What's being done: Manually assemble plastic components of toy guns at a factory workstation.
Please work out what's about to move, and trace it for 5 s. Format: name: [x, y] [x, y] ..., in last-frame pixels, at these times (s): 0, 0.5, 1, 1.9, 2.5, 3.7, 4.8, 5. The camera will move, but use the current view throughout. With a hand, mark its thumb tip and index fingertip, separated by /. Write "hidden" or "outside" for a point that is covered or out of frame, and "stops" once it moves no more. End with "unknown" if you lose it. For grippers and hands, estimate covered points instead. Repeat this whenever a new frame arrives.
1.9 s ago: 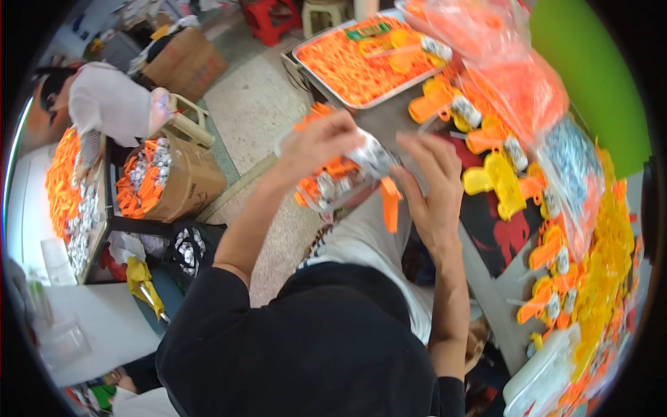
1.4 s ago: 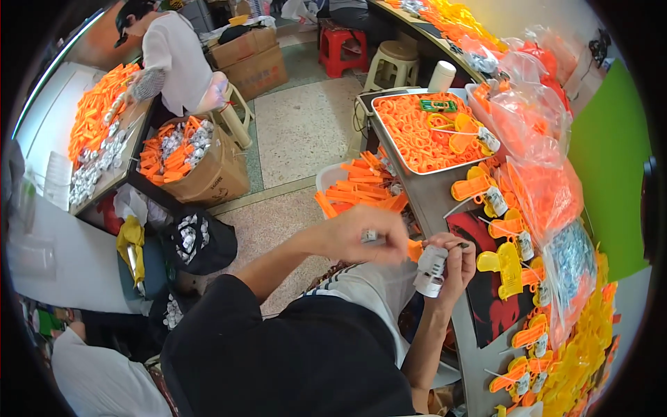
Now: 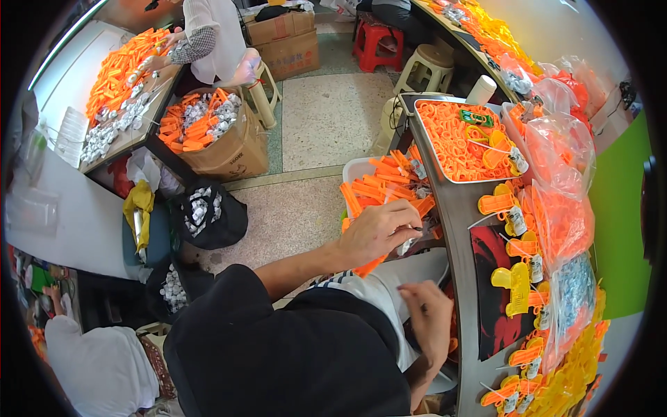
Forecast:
white motor mechanism with tube: [407, 242] [428, 262] [429, 301] [484, 317] [506, 323] [505, 312] [514, 308] [514, 317]
orange grip insert: [369, 266] [400, 280] [397, 292] [493, 384] [505, 363] [505, 363] [534, 308] [535, 319]
left hand: [419, 237]/[416, 228] [430, 268]/[434, 261] [291, 115]/[305, 101] [507, 280]/[524, 271] [509, 280]/[521, 275] [510, 287]/[521, 279] [504, 300]/[508, 295] [509, 301]/[511, 296]
right hand: [404, 295]/[406, 286] [420, 268]/[436, 250] [438, 275]/[428, 279] [520, 338]/[517, 339] [507, 307]/[504, 310] [502, 299]/[504, 307] [531, 313]/[535, 306] [537, 309]/[533, 316]

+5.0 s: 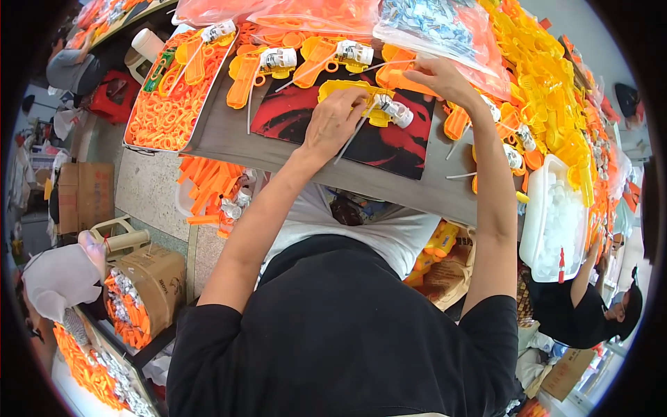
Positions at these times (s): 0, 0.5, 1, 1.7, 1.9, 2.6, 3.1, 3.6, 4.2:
white motor mechanism with tube: [394, 109] [392, 111] [384, 107] [375, 102] [373, 99] [383, 114] [385, 105] stops
orange grip insert: [417, 83] [415, 87] [338, 103] [340, 108] [339, 107] [333, 109] [336, 103] [338, 105] [343, 99]
left hand: [367, 108]/[363, 103] [364, 106]/[362, 97] [345, 119]/[334, 82] [344, 119]/[337, 96] [344, 119]/[338, 96] [342, 112]/[337, 94] [341, 115]/[338, 107] [344, 107]/[341, 96] [358, 96]/[357, 89]
right hand: [407, 74]/[415, 80] [419, 88]/[417, 76] [376, 95]/[377, 86] [364, 95]/[361, 87] [365, 94]/[359, 87] [380, 124]/[383, 101] [383, 120]/[387, 101] [381, 118]/[391, 102] [377, 118]/[391, 106]

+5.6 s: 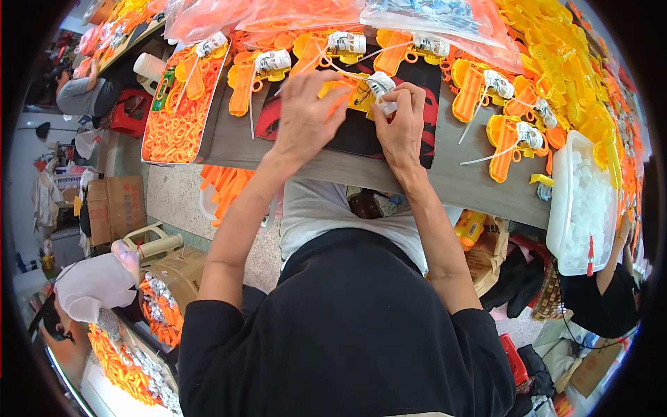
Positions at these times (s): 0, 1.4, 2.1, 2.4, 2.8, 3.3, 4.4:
yellow toy gun shell: [356, 92] [360, 98] [367, 99] [367, 98] stops
white motor mechanism with tube: [382, 91] [366, 74] [375, 74] [374, 72] [368, 70] [375, 73] [375, 74]
orange grip insert: [333, 99] [330, 126] [332, 127] [332, 128] [329, 126] [333, 127] [325, 112]
left hand: [340, 103]/[342, 89] [365, 85]/[365, 59] [371, 86]/[372, 59] [369, 84]/[369, 58] [368, 84]/[367, 58] [369, 85]/[372, 60] [359, 84]/[370, 60]
right hand: [374, 107]/[388, 98] [373, 88]/[377, 90] [374, 90]/[374, 91] [372, 85]/[377, 83] [370, 83]/[370, 83] [370, 90]/[373, 89] [370, 112]/[394, 66]

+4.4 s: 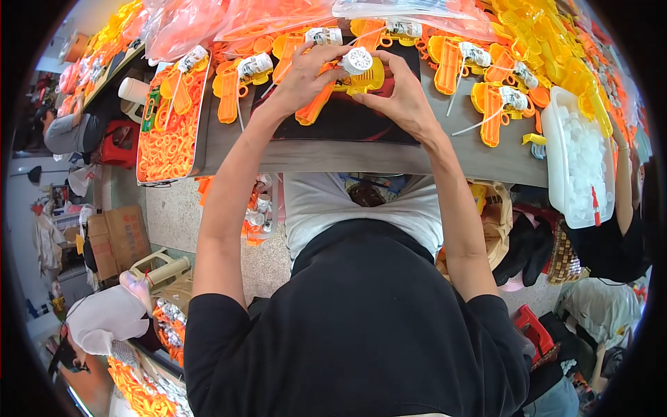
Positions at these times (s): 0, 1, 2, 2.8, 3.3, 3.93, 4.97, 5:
yellow toy gun shell: [354, 81] [350, 86] [349, 85] [349, 83] [349, 84] [337, 81] [350, 83] [348, 83]
white motor mechanism with tube: [356, 62] [369, 67] [367, 76] [364, 76] [364, 76] [357, 75] [365, 76] [364, 76]
orange grip insert: [314, 105] [310, 113] [333, 107] [334, 99] [330, 100] hidden [332, 106] [331, 107]
small orange ring trigger: hidden hidden [421, 75] [411, 59] [394, 98] hidden [389, 112] [387, 113]
left hand: [343, 73]/[350, 49] [351, 79]/[361, 60] [341, 88]/[339, 75] [348, 88]/[339, 75] [341, 83]/[342, 74] [356, 102]/[357, 89] [344, 79]/[345, 65] [340, 81]/[340, 67]
right hand: [357, 98]/[373, 52] [356, 90]/[375, 48] [418, 78]/[417, 73] [413, 69]/[414, 61] [393, 99]/[406, 103] [366, 85]/[363, 63] [394, 120]/[392, 110] [392, 120]/[392, 111]

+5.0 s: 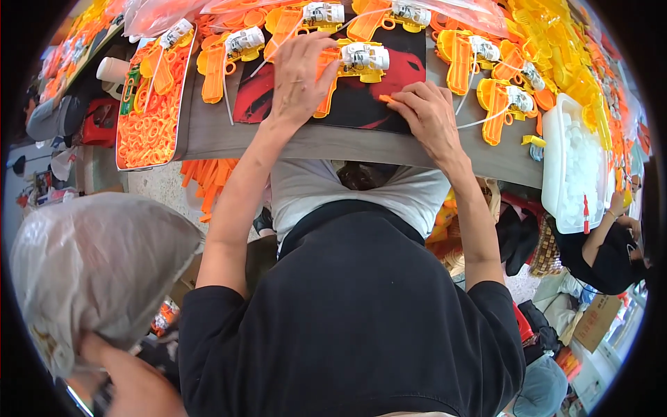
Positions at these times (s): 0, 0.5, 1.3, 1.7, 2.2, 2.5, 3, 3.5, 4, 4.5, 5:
yellow toy gun shell: [347, 65] [342, 66] [334, 66] [333, 68] [332, 72] [333, 70] [334, 69] [303, 108] [221, 80] stops
white motor mechanism with tube: [365, 58] [363, 56] [360, 58] [360, 59] [353, 62] [353, 61] [359, 63] [321, 95] [240, 64] stops
orange grip insert: [326, 89] [323, 91] [322, 98] [317, 98] [308, 96] [304, 99] [298, 104] [292, 108] [203, 94] [214, 103] [214, 103]
small orange ring trigger: [386, 99] [376, 89] [337, 84] [336, 82] [329, 88] hidden hidden hidden [225, 94] stops
left hand: [338, 61]/[340, 46] [333, 64]/[324, 58] [333, 67]/[323, 59] [338, 71]/[324, 62] [339, 69]/[330, 60] [344, 70]/[340, 63] [336, 70]/[345, 56] [318, 129]/[314, 93] [234, 92]/[227, 65] [356, 84]/[363, 60] [357, 82]/[361, 57]
right hand: [391, 107]/[392, 97] [389, 105]/[388, 89] [338, 96]/[339, 80] [351, 105]/[341, 87] [363, 75]/[358, 54] [358, 78]/[354, 59] [352, 75]/[360, 51] [346, 87]/[351, 64] [340, 90]/[338, 76] [398, 70]/[404, 56] [497, 10]/[497, 3]

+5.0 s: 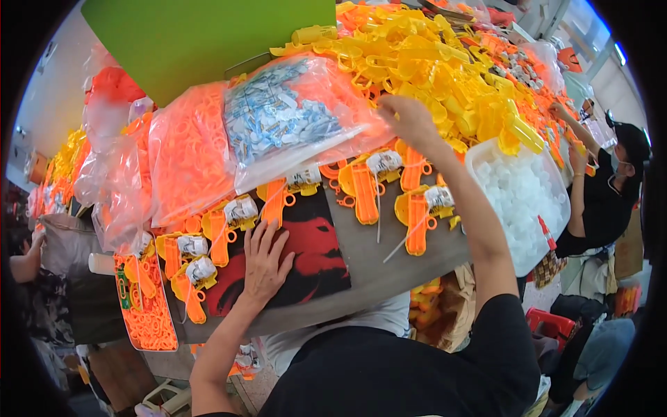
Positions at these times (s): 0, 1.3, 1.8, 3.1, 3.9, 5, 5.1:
right hand: [374, 115]/[373, 105] [426, 57]/[429, 49] [390, 59]/[383, 33] unknown

